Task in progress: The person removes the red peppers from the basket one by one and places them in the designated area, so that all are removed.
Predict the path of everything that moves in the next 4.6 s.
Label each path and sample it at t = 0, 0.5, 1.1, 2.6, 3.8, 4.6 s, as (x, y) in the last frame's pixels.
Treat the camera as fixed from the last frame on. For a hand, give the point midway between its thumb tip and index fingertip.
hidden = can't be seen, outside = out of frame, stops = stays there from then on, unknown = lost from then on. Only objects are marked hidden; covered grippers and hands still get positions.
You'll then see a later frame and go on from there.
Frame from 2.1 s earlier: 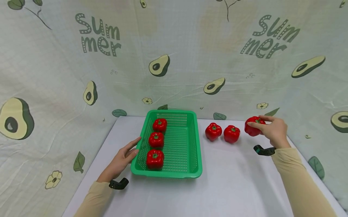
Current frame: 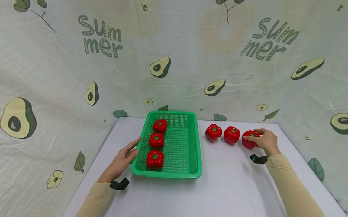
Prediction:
right hand: (256, 135) (259, 133) (235, 124) (181, 131) (168, 138) (163, 145)

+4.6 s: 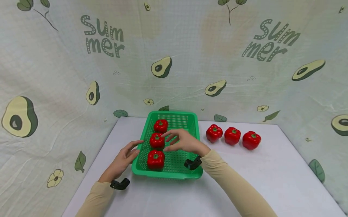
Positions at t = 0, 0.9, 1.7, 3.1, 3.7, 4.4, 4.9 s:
red bell pepper: (156, 160) (156, 160) (155, 160) (159, 154) (171, 139) (188, 128) (202, 125)
right hand: (164, 145) (158, 154) (153, 159) (156, 153) (169, 136) (189, 124) (204, 121)

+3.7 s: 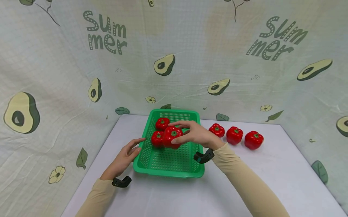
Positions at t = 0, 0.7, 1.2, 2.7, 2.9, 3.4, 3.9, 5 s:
red bell pepper: (173, 137) (191, 127) (205, 125) (217, 144) (217, 145) (217, 147) stops
right hand: (171, 135) (192, 123) (207, 120) (220, 141) (220, 143) (221, 144) (220, 144) (227, 140)

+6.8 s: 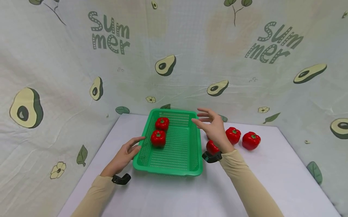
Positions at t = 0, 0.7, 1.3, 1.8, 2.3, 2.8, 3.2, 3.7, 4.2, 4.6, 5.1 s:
red bell pepper: (158, 139) (158, 139) (158, 139) (158, 139) (158, 138) (158, 138) (158, 138) (158, 138) (159, 137) (162, 134) (170, 125)
right hand: (197, 115) (177, 117) (165, 126) (160, 132) (157, 133) (156, 134) (155, 135) (155, 135) (156, 133) (159, 130) (168, 120)

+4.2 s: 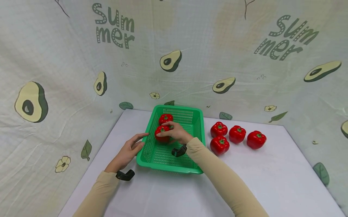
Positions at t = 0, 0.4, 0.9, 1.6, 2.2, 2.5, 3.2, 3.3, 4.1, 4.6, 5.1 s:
red bell pepper: (163, 134) (166, 131) (175, 123) (193, 118) (212, 117) (221, 118) (240, 126) (242, 128) (246, 143) (245, 148) (242, 150)
right hand: (160, 130) (163, 127) (173, 118) (194, 113) (214, 111) (225, 112) (243, 119) (246, 121) (253, 137) (250, 143) (247, 145)

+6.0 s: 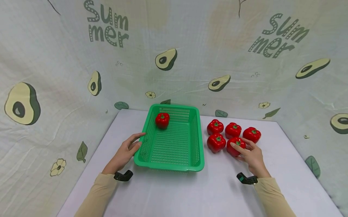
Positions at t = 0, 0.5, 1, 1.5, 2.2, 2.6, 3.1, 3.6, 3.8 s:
right hand: (242, 142) (240, 142) (240, 143) (241, 143) (247, 130) (234, 125) (224, 118) (207, 114) (201, 111)

